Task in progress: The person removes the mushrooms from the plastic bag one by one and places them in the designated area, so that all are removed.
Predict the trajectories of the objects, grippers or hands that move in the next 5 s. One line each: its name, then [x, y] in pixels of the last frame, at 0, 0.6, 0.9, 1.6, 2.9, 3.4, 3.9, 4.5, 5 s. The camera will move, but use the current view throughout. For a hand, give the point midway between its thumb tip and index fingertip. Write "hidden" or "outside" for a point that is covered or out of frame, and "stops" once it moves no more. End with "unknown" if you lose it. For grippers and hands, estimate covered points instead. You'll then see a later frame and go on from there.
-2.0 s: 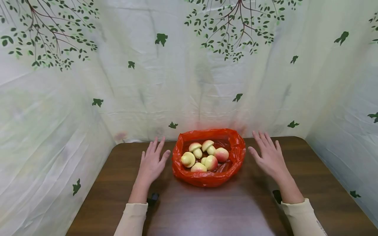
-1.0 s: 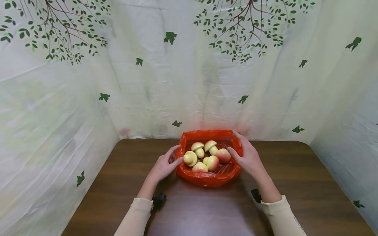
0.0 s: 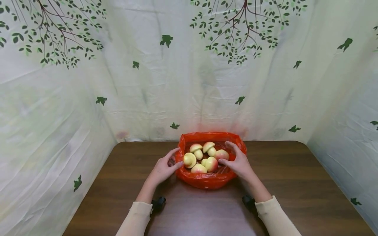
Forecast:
yellow and red toy mushroom: [221, 155] [221, 155] [221, 155] [220, 155] [241, 136] [255, 135] [260, 139] [259, 142] [257, 145]
right hand: [217, 151] [217, 151] [217, 152] [218, 153] [240, 136] [253, 135] [257, 138] [256, 141] [255, 144]

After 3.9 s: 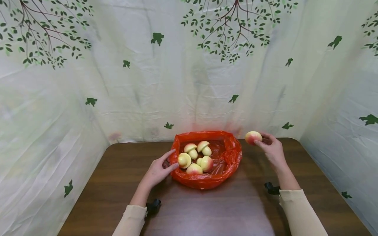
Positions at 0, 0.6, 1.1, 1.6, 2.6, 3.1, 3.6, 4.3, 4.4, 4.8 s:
yellow and red toy mushroom: [253, 138] [252, 141] [251, 144] [250, 148] stops
right hand: [251, 136] [250, 139] [249, 143] [248, 146] [253, 139] [250, 132] [239, 131] [222, 139] [219, 140] [210, 147]

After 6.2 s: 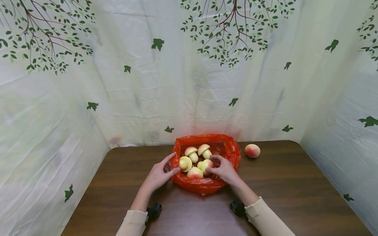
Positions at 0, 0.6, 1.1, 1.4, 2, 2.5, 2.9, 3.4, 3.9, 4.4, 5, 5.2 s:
yellow and red toy mushroom: [206, 167] [206, 166] [206, 163] [210, 157] [221, 148] [233, 141] [247, 138] [262, 137] [270, 140] [269, 145] [268, 149] [267, 150]
right hand: [202, 163] [202, 165] [203, 161] [207, 155] [218, 146] [231, 139] [245, 136] [260, 136] [266, 139] [267, 143] [266, 148] [264, 149]

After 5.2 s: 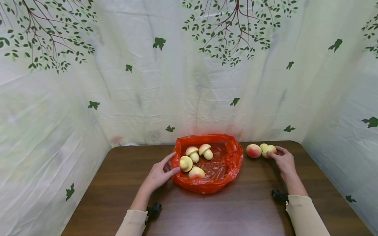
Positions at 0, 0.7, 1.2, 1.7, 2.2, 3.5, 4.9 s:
right hand: [266, 149] [266, 150] [267, 147] [265, 138] [250, 131] [208, 140] [201, 147]

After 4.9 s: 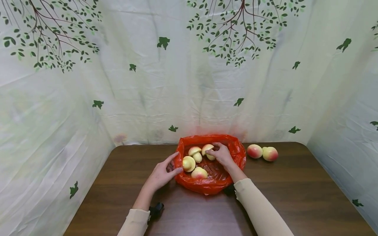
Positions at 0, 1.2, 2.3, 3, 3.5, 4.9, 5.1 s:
yellow and red toy mushroom: [209, 151] [210, 148] [235, 140] [258, 137] [277, 139] [286, 150] [285, 152]
right hand: [204, 147] [205, 144] [230, 137] [255, 132] [272, 135] [282, 146] [281, 147]

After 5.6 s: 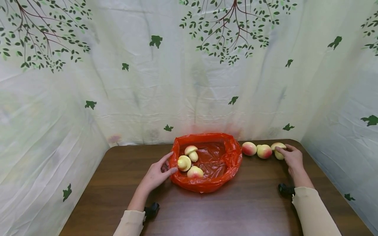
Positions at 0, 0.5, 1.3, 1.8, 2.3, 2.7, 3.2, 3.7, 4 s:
right hand: [275, 145] [279, 142] [256, 128] [237, 129] [215, 130] [203, 135] [193, 141] [188, 144] [187, 146]

